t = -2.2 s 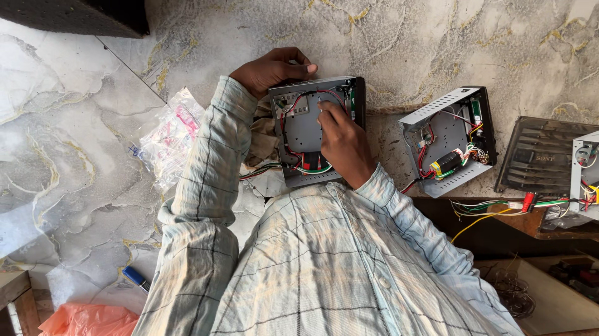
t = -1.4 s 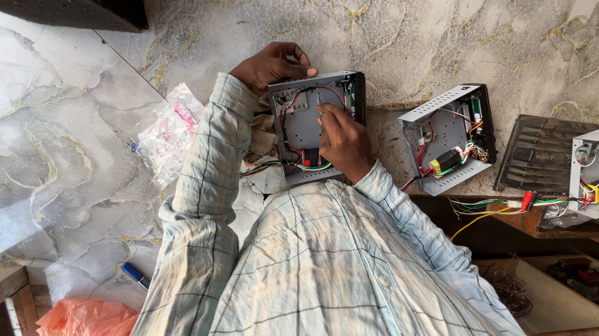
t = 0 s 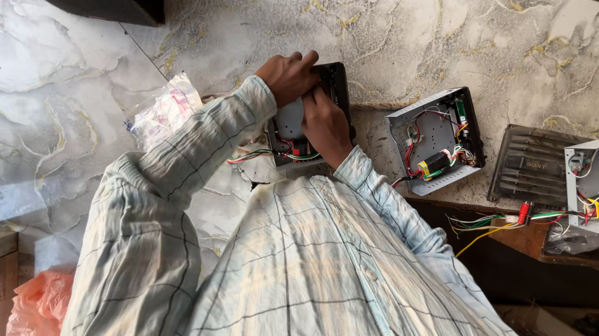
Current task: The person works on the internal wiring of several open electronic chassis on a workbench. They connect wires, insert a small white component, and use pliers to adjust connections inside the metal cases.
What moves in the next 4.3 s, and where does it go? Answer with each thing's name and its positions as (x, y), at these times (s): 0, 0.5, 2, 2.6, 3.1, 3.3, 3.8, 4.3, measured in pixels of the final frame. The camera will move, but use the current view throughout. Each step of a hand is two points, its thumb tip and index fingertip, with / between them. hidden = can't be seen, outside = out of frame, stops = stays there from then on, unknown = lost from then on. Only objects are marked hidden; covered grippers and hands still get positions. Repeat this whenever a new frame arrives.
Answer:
left hand: (311, 77)/(313, 72) (313, 84)/(318, 74) (304, 81)/(302, 64) (298, 27)/(308, 71) (303, 34)/(311, 66) (301, 35)/(310, 66) (306, 38)/(315, 63) (306, 39)/(315, 65)
right hand: (309, 113)/(307, 96) (312, 107)/(309, 88) (313, 99)/(321, 95) (318, 120)/(324, 118) (316, 120)/(321, 118) (315, 121)/(320, 119) (316, 114)/(321, 115) (316, 115)/(322, 116)

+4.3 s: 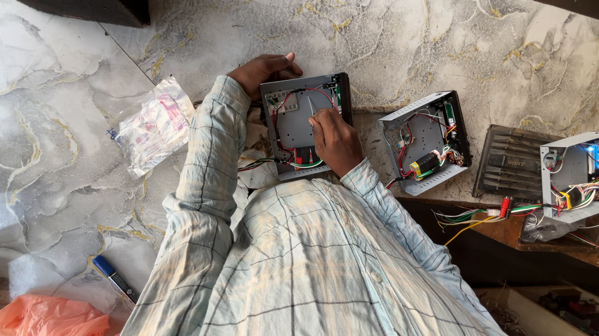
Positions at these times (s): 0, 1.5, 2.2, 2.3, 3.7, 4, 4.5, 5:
left hand: (303, 45)/(310, 69) (271, 33)/(258, 22) (313, 81)/(311, 79) (308, 83)/(304, 80) (300, 94)/(291, 63) (300, 98)/(298, 77) (300, 98)/(297, 82) (299, 98)/(299, 84)
right hand: (312, 120)/(318, 121) (302, 120)/(306, 111) (303, 107)/(310, 102) (308, 105)/(312, 95) (292, 89)/(300, 73) (295, 85)/(307, 73) (298, 86)/(309, 74) (295, 89)/(304, 69)

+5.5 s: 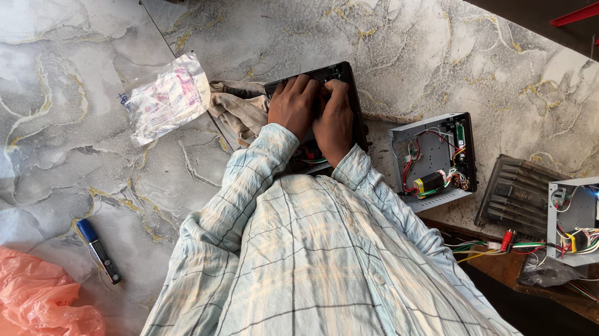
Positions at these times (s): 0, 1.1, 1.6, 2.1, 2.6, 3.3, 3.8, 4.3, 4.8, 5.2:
left hand: (318, 96)/(316, 85) (317, 101)/(316, 91) (318, 104)/(319, 92) (315, 95)/(309, 75) (317, 98)/(307, 73) (316, 101)/(320, 73) (315, 101)/(318, 79) stops

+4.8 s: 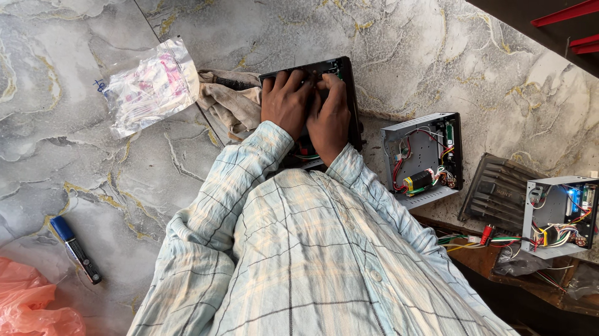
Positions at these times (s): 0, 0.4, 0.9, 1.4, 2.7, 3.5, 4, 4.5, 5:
left hand: (312, 95)/(313, 78) (310, 96)/(313, 77) (310, 97)/(314, 78) (308, 100)/(307, 88) (300, 97)/(304, 78) (304, 85)/(305, 75) (296, 71)/(300, 64) (309, 79)/(299, 77) (303, 82)/(295, 80)
right hand: (312, 85)/(324, 64) (311, 82)/(327, 60) (311, 79)/(327, 53) (309, 84)/(321, 62) (320, 78)/(313, 65) (323, 82)/(316, 73) (321, 87)/(315, 81) (323, 80)/(317, 76) (324, 85)/(319, 81)

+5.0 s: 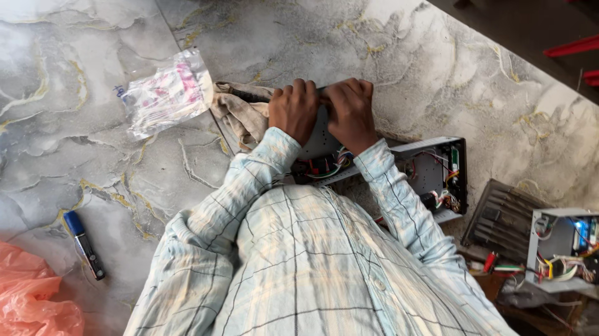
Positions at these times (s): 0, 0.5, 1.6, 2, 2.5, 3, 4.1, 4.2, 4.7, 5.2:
open grey metal chassis with red wiring and small circuit board: (320, 136) (320, 133) (325, 138) (329, 140) (329, 144) (363, 188) (344, 194) (338, 179) (329, 176) (341, 188)
left hand: (312, 98)/(305, 96) (310, 99)/(311, 81) (296, 123)/(294, 121) (335, 141)/(334, 138) (333, 180)/(330, 165) (358, 231)/(364, 224) (250, 177)/(251, 154) (255, 197)/(253, 182) (277, 182)/(279, 174) (357, 215)/(362, 212)
right hand: (332, 102)/(327, 98) (335, 103)/(327, 97) (455, 199)/(457, 201) (489, 251)/(491, 255) (437, 215)/(437, 216) (411, 203)/(398, 186) (363, 214)/(363, 211) (369, 196)/(369, 193) (365, 196)/(367, 195) (383, 213)/(384, 211)

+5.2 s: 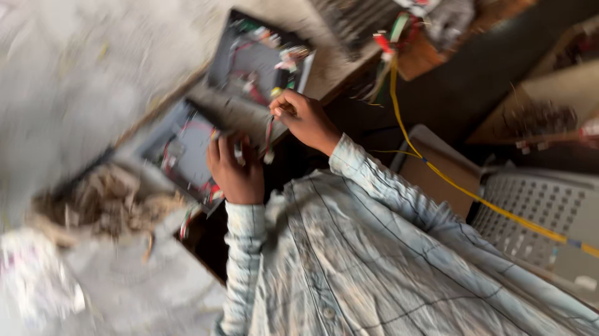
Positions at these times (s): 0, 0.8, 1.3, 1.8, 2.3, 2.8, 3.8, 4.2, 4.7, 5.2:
open grey metal chassis with red wiring and small circuit board: (187, 152) (194, 154) (194, 154) (194, 154) (194, 154) (194, 154) (194, 154) (196, 130) (208, 139) (205, 138)
pliers with red and blue handles: hidden outside outside (397, 74) (265, 64) (255, 63) (256, 60) (220, 136) (200, 133) (196, 133)
left hand: (245, 143)/(241, 138) (214, 216)/(208, 216) (242, 168)/(239, 167) (238, 63)/(217, 58) (222, 27)/(218, 27) (224, 34)/(218, 35) (162, 84)/(157, 84) (175, 125)/(162, 118) (169, 116)/(160, 106) (165, 117)/(157, 111)
right hand: (276, 112)/(276, 110) outside outside (408, 82)/(381, 87) (255, 55)/(248, 69) (248, 58)/(243, 71) (242, 57)/(244, 72) (202, 144)/(202, 157) (180, 137)/(176, 150) (181, 130)/(177, 142)

